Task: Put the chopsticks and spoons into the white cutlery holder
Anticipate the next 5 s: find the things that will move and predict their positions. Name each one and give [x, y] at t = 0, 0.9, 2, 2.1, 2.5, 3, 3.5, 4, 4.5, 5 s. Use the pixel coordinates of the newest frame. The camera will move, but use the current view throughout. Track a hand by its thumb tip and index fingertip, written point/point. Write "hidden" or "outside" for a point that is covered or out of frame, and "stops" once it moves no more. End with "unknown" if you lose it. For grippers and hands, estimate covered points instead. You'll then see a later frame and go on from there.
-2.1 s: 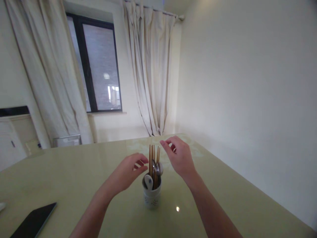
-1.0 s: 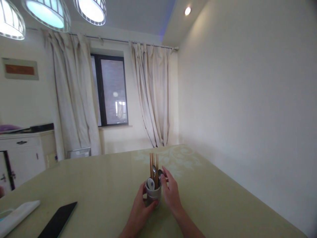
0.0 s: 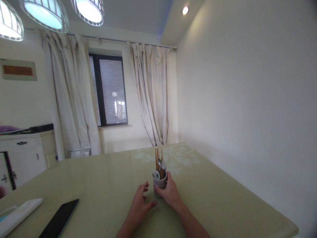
white cutlery holder: [160, 184] [181, 172] [181, 172] [181, 172] [181, 172] [182, 172] [147, 184] [141, 189] [148, 196] [145, 195]
bundle of wooden chopsticks: [158, 163] [158, 163] [158, 163] [158, 163] [158, 163] [158, 163] [158, 163] [158, 163] [146, 173] [146, 170]
left hand: [154, 200]/[150, 183] [154, 193]/[152, 203] [154, 207]/[158, 209] [154, 207]/[158, 209] [153, 202]/[154, 210] [155, 199]/[151, 212] [138, 182]/[138, 179] [136, 181]/[135, 177] [141, 187]/[139, 178] [140, 153]/[140, 155]
right hand: [156, 186]/[160, 175] [164, 178]/[171, 166] [142, 203]/[139, 203] [142, 203]/[139, 203] [154, 187]/[153, 182] [176, 170]/[183, 165] [142, 186]/[148, 178] [141, 186]/[146, 175] [141, 158]/[142, 163] [138, 161]/[143, 165]

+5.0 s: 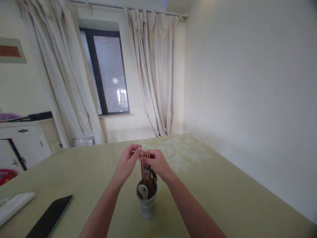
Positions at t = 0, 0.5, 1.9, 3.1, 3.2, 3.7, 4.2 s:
wooden chopstick: hidden [142, 173] [125, 202] [132, 203] stops
wooden chopstick: hidden hidden hidden [115, 174] [120, 179] [121, 191] [119, 198]
bundle of wooden chopsticks: [148, 175] [149, 178] [150, 177] [154, 175] [155, 175] stops
left hand: [141, 148]/[141, 150] [145, 153]/[145, 153] [137, 171]/[135, 173] [133, 164]/[132, 167] [132, 170]/[131, 172] [131, 183]/[132, 180] [135, 173]/[134, 172]
right hand: [138, 158]/[144, 162] [143, 156]/[145, 158] [140, 160]/[143, 158] [150, 154]/[153, 156] [150, 153]/[152, 155] [151, 150]/[151, 150] [150, 149]/[151, 149]

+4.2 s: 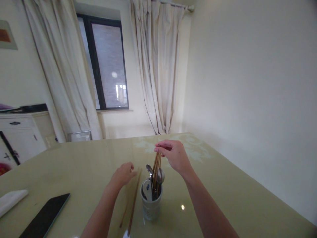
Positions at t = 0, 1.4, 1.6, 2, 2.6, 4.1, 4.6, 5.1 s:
bundle of wooden chopsticks: [157, 172] [152, 169] [152, 170] [152, 170] [152, 170] [120, 200] [125, 198] [127, 198]
small metal spoon: [150, 174] [150, 174] [150, 174] [150, 174] [150, 174] [150, 174] [144, 181] [144, 179]
left hand: [136, 171]/[135, 170] [158, 157]/[159, 160] [157, 156]/[159, 161] [158, 156]/[163, 157] [157, 157]/[160, 162] [136, 170]/[131, 172] [135, 169]/[134, 164] [136, 174]/[137, 165]
right hand: [153, 147]/[154, 148] [155, 148]/[148, 134] [156, 150]/[146, 135] [156, 154]/[147, 137] [158, 157]/[146, 138] [142, 168]/[139, 159] [143, 170]/[137, 172] [144, 169]/[139, 173]

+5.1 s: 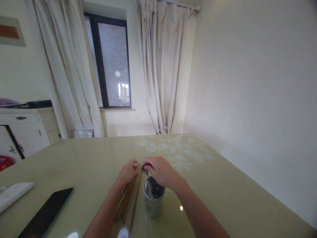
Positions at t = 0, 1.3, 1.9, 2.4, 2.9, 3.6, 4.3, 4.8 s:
small metal spoon: [148, 177] [129, 165] [129, 170] [123, 184] stops
metal spoon: [162, 176] [162, 176] [160, 175] [149, 154] [123, 166] hidden hidden hidden
white ceramic spoon: [149, 189] [149, 189] [149, 189] [149, 189] [149, 189] [150, 189] [153, 160] [139, 151]
left hand: [137, 172]/[138, 163] [128, 164]/[127, 169] [127, 172]/[127, 172] [149, 145]/[153, 150] [123, 163]/[123, 168] [135, 170]/[133, 167] [149, 152]/[150, 155] [143, 148]/[141, 151]
right hand: [145, 167]/[141, 171] [154, 172]/[157, 163] [160, 168]/[158, 168] [158, 146]/[155, 148] [148, 186]/[144, 177] [151, 179]/[148, 180] [160, 152]/[159, 152] [158, 148]/[158, 146]

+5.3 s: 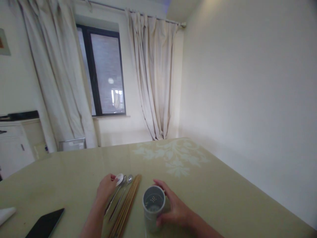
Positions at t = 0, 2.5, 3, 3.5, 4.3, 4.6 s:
white cutlery holder: [154, 210] [140, 190] [140, 190] [140, 190] [143, 196] [150, 197]
white ceramic spoon: [117, 181] [122, 188] stops
left hand: [116, 178]/[116, 180] [167, 215]/[173, 200] [174, 217]/[180, 203] [161, 203]/[160, 188] [144, 205]/[129, 189] [145, 213]/[136, 188]

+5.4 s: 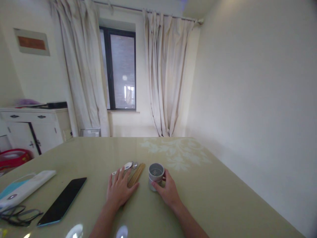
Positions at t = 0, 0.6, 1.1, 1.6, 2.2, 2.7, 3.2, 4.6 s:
white cutlery holder: [156, 177] [152, 180] [156, 183] [156, 188] [156, 192] stops
wooden chopstick: hidden hidden hidden hidden hidden [152, 172] [172, 165] [158, 170]
left hand: [136, 182]/[129, 169] [135, 182]/[130, 172] [142, 187]/[138, 176] [142, 188]/[143, 185] [143, 184]/[142, 187] [148, 180]/[149, 178] [139, 178]/[142, 178] [147, 179]/[149, 179]
right hand: [153, 181]/[158, 169] [150, 186]/[154, 172] [155, 194]/[157, 174] [156, 205]/[155, 177] [160, 212]/[155, 180] [164, 189]/[155, 172] [187, 169]/[174, 156] [172, 170]/[156, 170]

